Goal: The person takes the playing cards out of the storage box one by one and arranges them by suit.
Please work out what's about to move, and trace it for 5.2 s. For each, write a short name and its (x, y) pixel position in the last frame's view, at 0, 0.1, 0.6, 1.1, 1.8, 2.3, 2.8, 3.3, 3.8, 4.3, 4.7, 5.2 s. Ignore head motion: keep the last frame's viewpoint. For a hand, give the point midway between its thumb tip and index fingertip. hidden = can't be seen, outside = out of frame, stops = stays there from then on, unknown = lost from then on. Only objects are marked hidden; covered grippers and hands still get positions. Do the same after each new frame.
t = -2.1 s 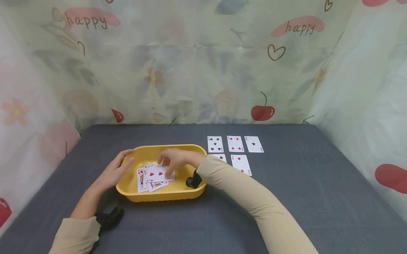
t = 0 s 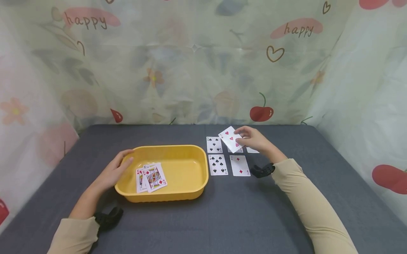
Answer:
three of hearts card: (231, 139) (239, 138) (266, 140) (271, 144) stops
king of diamonds card: (155, 177) (155, 177) (155, 177) (155, 177) (155, 177) (155, 177) (155, 177) (155, 177) (156, 178) (156, 178) (159, 165) (190, 149)
right hand: (234, 137) (242, 137) (267, 139) (272, 142) (241, 134) (189, 140) (161, 158) (153, 168) (155, 173) (155, 171) (159, 158) (189, 139)

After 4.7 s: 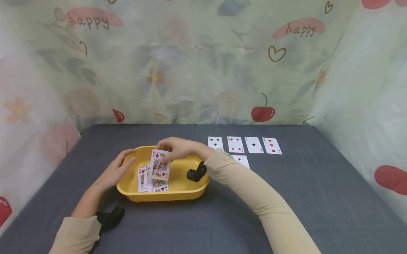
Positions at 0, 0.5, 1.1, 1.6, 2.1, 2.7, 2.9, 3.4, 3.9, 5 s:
king of diamonds card: (160, 164) (192, 149) (234, 147) (244, 164) (246, 186) (248, 192) stops
right hand: (161, 158) (190, 139) (232, 136) (241, 152) (245, 172) (244, 175) (239, 169) (204, 153) (171, 157) (163, 176)

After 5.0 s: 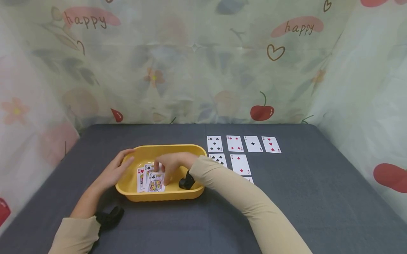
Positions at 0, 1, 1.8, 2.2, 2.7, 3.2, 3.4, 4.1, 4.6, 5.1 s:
king of clubs card: (155, 183) (171, 159) (214, 142) (236, 143) (260, 152) (261, 162) (261, 163) stops
right hand: (162, 176) (172, 152) (215, 134) (239, 134) (258, 141) (260, 152) (260, 154) (247, 147) (203, 146) (169, 156)

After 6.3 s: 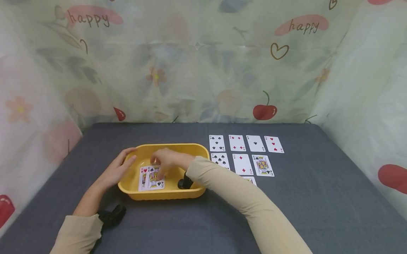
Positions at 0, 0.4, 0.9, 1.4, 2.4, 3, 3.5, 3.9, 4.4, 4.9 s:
king of spades card: (155, 177) (156, 178) (162, 161) (183, 152) (228, 159) (226, 188) (226, 193) stops
right hand: (157, 170) (158, 168) (163, 152) (184, 140) (226, 147) (224, 173) (223, 172) (209, 158) (174, 154) (158, 160)

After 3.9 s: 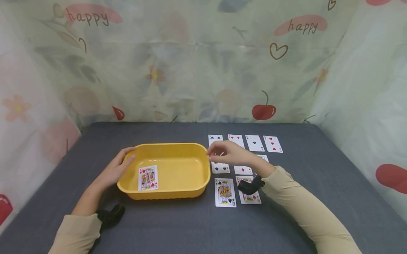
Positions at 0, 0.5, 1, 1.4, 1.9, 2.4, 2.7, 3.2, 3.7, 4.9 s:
king of hearts card: (148, 178) (148, 178) (148, 178) (148, 178) (147, 180) (149, 178) (154, 170) (171, 157) (187, 154) (233, 146)
right hand: (208, 157) (173, 154) (157, 159) (152, 164) (153, 172) (154, 166) (157, 155) (173, 143) (190, 139) (237, 134)

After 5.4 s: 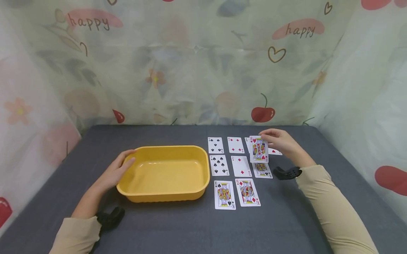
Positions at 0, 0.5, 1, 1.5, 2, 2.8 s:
king of hearts card: (259, 150) (274, 153) (281, 163) (282, 166) stops
right hand: (258, 135) (270, 140) (276, 148) (277, 154) (277, 154) (257, 137)

